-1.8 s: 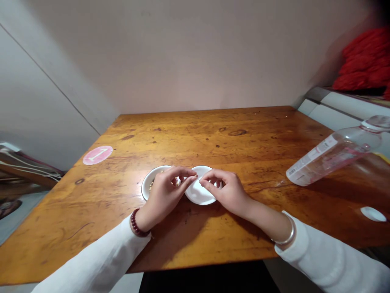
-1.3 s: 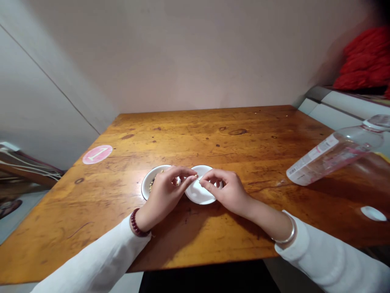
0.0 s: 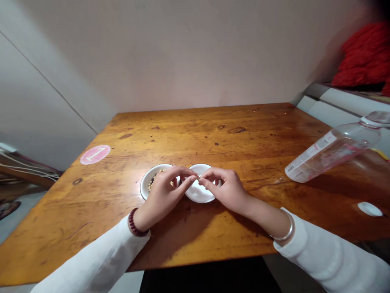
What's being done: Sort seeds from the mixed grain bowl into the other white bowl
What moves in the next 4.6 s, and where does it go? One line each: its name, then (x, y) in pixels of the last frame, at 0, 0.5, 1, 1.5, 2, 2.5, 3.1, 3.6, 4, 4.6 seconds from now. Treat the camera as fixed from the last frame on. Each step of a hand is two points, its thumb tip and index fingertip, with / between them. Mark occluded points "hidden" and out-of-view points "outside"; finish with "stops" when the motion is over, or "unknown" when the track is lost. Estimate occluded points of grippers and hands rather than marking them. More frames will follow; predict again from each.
small seed: hidden hidden hidden hidden hidden hidden hidden (180, 174) (197, 179) (198, 180)
left hand: (195, 178)/(196, 177) (196, 179)/(198, 178) (197, 181)/(198, 180) (183, 171)/(183, 169) (168, 178)/(163, 181) (167, 177)/(166, 182) (164, 178)/(162, 184) (179, 175)/(179, 176) (196, 179)/(196, 181) (198, 181)/(198, 182)

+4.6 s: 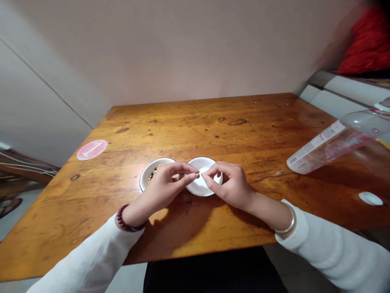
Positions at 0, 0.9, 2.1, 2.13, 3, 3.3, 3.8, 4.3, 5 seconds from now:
left hand: (199, 175)/(198, 176) (197, 174)/(196, 175) (172, 175)/(168, 174) (172, 174)/(167, 175) (193, 181)/(190, 179) stops
right hand: (204, 176)/(206, 181) (200, 180)/(197, 177) (202, 176)/(199, 177) (202, 176)/(199, 177) (201, 180)/(199, 182) (201, 181)/(198, 183) (200, 181)/(197, 182) (198, 180)/(196, 179) (199, 181)/(196, 172)

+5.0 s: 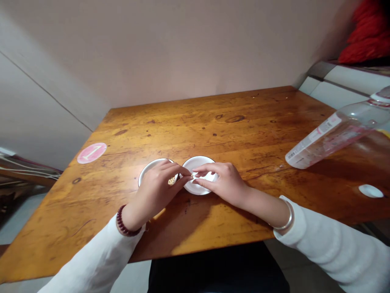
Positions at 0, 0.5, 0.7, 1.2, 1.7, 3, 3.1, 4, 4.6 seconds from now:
left hand: (190, 178)/(189, 176) (189, 177)/(190, 176) (182, 171)/(182, 170) (171, 174)/(170, 170) (169, 173)/(167, 173) (189, 174)/(181, 167) (190, 175)/(182, 167) (191, 177)/(185, 169) (193, 180)/(189, 172)

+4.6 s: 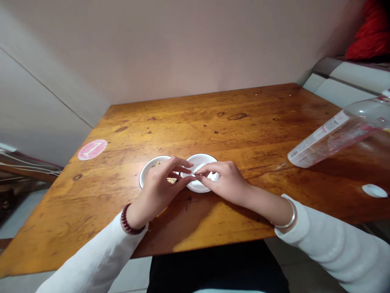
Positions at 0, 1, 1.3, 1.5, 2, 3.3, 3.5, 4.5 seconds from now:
left hand: (194, 178)/(190, 169) (191, 176)/(189, 172) (168, 162)/(165, 159) (163, 172)/(160, 169) (163, 169)/(161, 173) outside/(271, 286) outside/(276, 280) (204, 287)/(203, 266)
right hand: (200, 176)/(194, 176) (198, 176)/(194, 174) (199, 172)/(197, 172) (197, 176)/(193, 177) (196, 180)/(191, 177) (220, 148)/(225, 150) (226, 143)/(230, 147) (222, 140)/(226, 145)

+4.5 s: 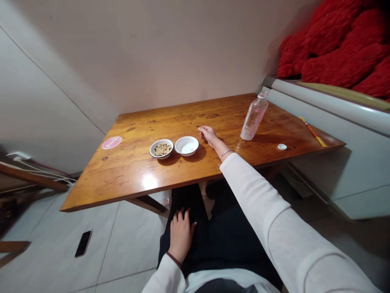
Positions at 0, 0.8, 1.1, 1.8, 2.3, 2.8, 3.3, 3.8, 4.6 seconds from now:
left hand: (191, 220)/(191, 209) (210, 242)/(211, 235) (214, 229)/(212, 227) (179, 159)/(178, 161) (165, 146)/(164, 149) (165, 148)/(164, 149) (167, 147)/(165, 149) (166, 144)/(165, 146) (173, 143)/(174, 142)

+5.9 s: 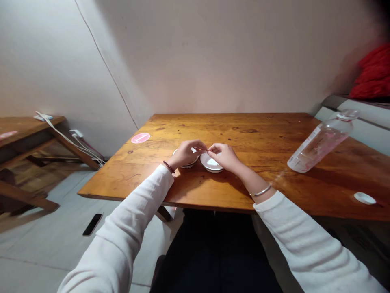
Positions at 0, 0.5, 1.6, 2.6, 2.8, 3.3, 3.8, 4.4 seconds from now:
left hand: (205, 151)/(206, 150) (205, 151)/(206, 149) (207, 151)/(205, 150) (207, 149)/(204, 151) (198, 146)/(196, 145) (195, 152)/(191, 154) stops

